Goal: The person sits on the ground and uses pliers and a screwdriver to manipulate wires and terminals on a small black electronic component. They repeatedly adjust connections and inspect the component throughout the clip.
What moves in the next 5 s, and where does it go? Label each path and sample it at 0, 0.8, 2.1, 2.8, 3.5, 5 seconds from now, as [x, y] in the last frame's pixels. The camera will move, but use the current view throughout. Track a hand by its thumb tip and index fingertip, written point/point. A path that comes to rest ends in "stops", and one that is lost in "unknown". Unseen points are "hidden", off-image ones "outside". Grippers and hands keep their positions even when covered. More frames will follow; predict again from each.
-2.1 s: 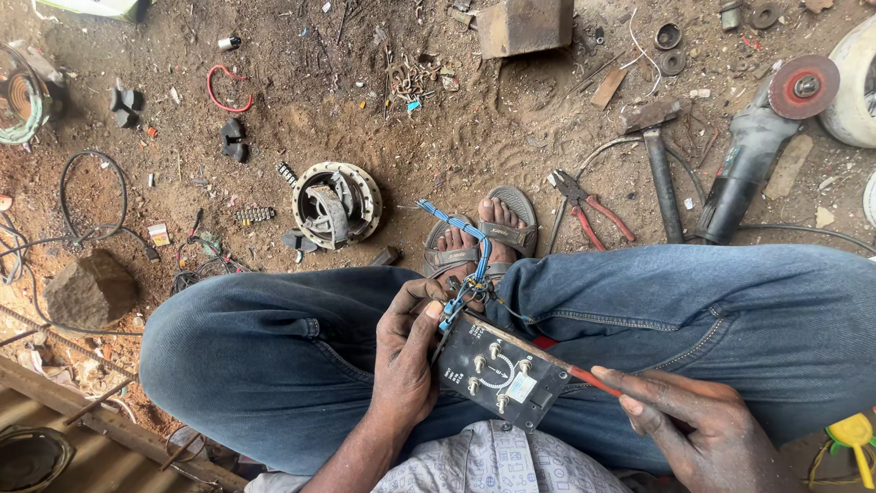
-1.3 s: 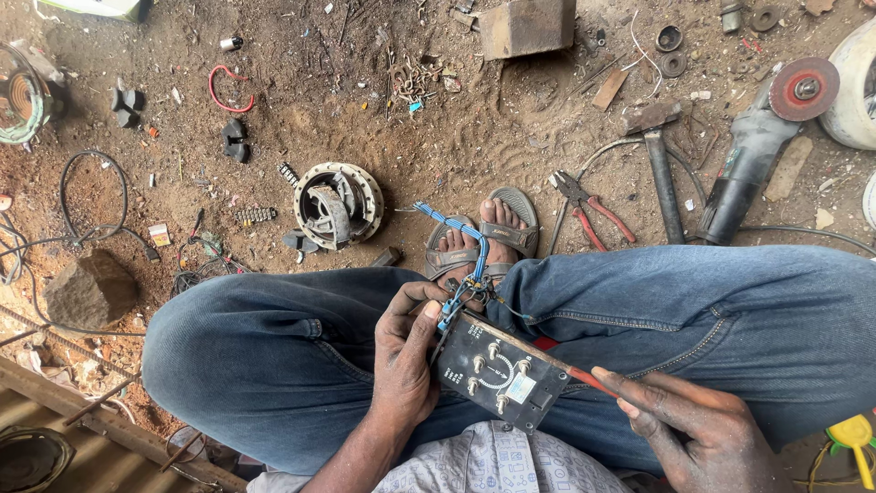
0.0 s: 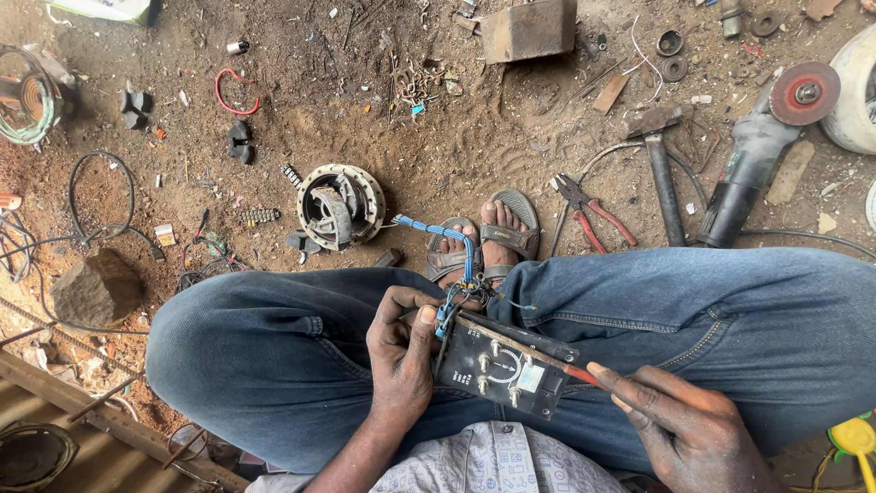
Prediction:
black electronic component with switches and blue wires: [500, 370] [493, 352] [462, 387] [471, 381] [467, 319] [461, 319]
red-handled screwdriver: [575, 371] [574, 196] stops
left hand: [432, 309]/[436, 311] [438, 296]/[443, 295] [478, 384]/[478, 342] [494, 383]/[490, 344] [455, 307]/[453, 255] [460, 296]/[469, 283]
right hand: [626, 413]/[599, 365] [786, 181]/[786, 166] [498, 348]/[489, 324] [498, 350]/[513, 331] [525, 287]/[525, 267] [521, 294]/[524, 279]

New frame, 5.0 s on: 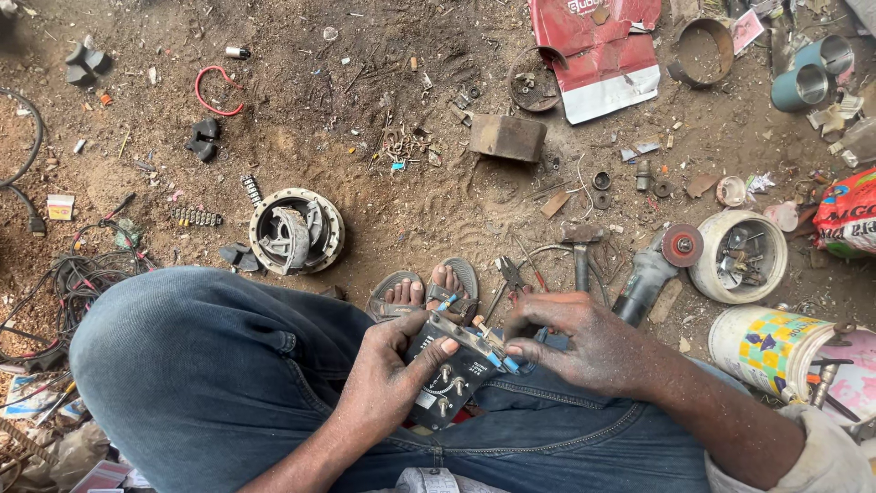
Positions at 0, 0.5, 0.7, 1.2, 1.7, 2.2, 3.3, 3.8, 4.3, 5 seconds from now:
black electronic component with switches and blue wires: [448, 370] [464, 359] [473, 367] [479, 377] [470, 377] [468, 389] [450, 385] [450, 372] [478, 395] [471, 389]
left hand: [454, 347]/[455, 337] [460, 366]/[461, 339] [459, 376]/[459, 350] [467, 381]/[462, 364] [467, 378]/[462, 362] [469, 369]/[463, 362] [453, 343]/[450, 332] [448, 340]/[434, 315] [479, 398]/[461, 385] [466, 382]/[455, 365]
right hand: [511, 354]/[512, 341] [514, 394]/[475, 323] [520, 413]/[490, 337] [520, 426]/[511, 377] [524, 445]/[525, 379] [517, 394]/[509, 372] [516, 400]/[496, 314] [503, 381]/[494, 325] [528, 420]/[535, 399] [524, 278]/[527, 271]

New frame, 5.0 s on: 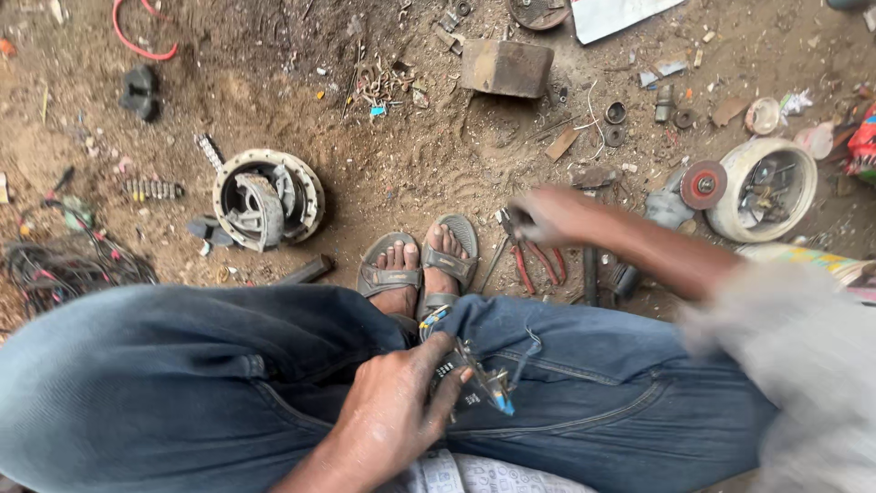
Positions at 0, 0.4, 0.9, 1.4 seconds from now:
black electronic component with switches and blue wires: [468, 381] [484, 369] [490, 379] [490, 445]
left hand: [462, 374]/[450, 352] [473, 386]/[463, 358] [473, 391]/[467, 365] [492, 396]/[464, 380]
right hand: [518, 235]/[522, 226] [490, 215]/[493, 209] [474, 158]/[481, 148] [554, 367]/[557, 350]

